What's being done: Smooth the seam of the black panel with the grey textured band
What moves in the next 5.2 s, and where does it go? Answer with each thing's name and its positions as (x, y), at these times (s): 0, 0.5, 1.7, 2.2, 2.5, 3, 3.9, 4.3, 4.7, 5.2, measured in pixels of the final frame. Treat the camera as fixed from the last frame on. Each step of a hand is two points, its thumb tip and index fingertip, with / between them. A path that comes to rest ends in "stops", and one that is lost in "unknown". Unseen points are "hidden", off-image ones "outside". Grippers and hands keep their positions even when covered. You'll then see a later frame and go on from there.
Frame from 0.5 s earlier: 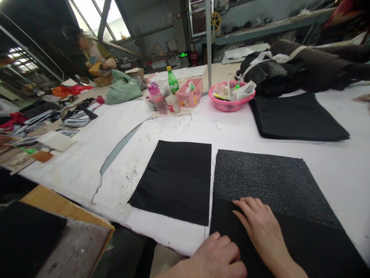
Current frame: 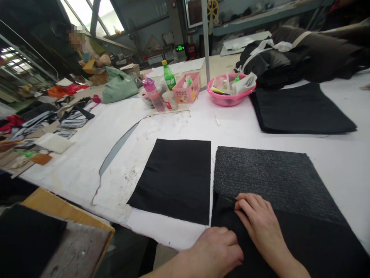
left hand: (242, 267)/(238, 259) (230, 215)/(236, 203) (228, 209)/(224, 205) (226, 204)/(224, 199) (221, 196)/(222, 198) (217, 198)/(219, 199) (218, 197)/(223, 193) (218, 197)/(220, 199) (218, 200)/(221, 199) (219, 201)/(222, 198)
right hand: (241, 207)/(238, 210) (241, 208)/(241, 212) (290, 217)/(289, 206) (237, 203)/(232, 198) (241, 202)/(231, 197) (243, 203)/(230, 199) stops

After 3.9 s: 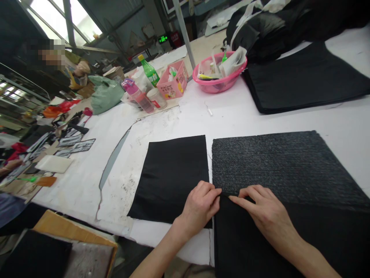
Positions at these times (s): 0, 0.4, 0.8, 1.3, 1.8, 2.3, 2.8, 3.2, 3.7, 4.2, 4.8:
left hand: (218, 197)/(223, 191) (218, 198)/(220, 198) (218, 201)/(222, 198) (219, 201)/(222, 197) (216, 202)/(220, 196) (222, 206)/(227, 197) (223, 208)/(229, 197) (227, 211)/(234, 199) (229, 211)/(239, 199) (234, 212)/(243, 201) (240, 212)/(250, 201)
right hand: (245, 200)/(231, 197) (246, 201)/(231, 198) (247, 202)/(230, 198) (246, 201)/(230, 197) (244, 201)/(227, 196) (242, 201)/(227, 196) (251, 201)/(238, 199) (254, 202)/(238, 198) (267, 204)/(250, 200) (267, 205)/(250, 200) (281, 206)/(263, 202)

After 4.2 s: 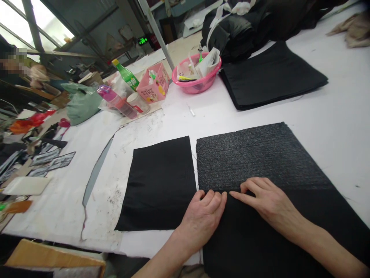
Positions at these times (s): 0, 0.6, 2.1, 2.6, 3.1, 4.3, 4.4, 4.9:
black fabric panel with grey textured band: (260, 196) (261, 197) (263, 197) (264, 197) (264, 196) (267, 195) stops
left hand: (219, 207)/(227, 195) (224, 206)/(233, 194) (242, 204)/(253, 194) (247, 204)/(259, 194) (253, 203)/(267, 193) (275, 207)/(289, 195) (276, 207)/(290, 195) (279, 206)/(295, 194)
right hand: (246, 196)/(232, 194) (258, 195)/(243, 194) (277, 196)/(263, 194) (283, 197)/(267, 193) (299, 196)/(280, 194) (320, 197)/(297, 192) (321, 197)/(298, 191) (336, 197)/(311, 193)

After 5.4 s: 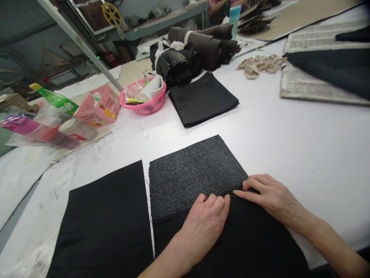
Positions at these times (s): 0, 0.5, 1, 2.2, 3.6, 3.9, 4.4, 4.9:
left hand: (222, 212)/(230, 197) (225, 210)/(234, 195) (230, 209)/(236, 195) (239, 206)/(241, 197) (248, 202)/(250, 195) (248, 203)/(249, 195) (247, 203)/(248, 195) (247, 204)/(246, 198)
right hand: (248, 194)/(235, 192) (255, 191)/(241, 190) (257, 192)/(242, 191) (265, 190)/(256, 183) (271, 191)/(257, 188) (270, 194)/(256, 186) (270, 193)/(255, 187) (269, 197)/(252, 187)

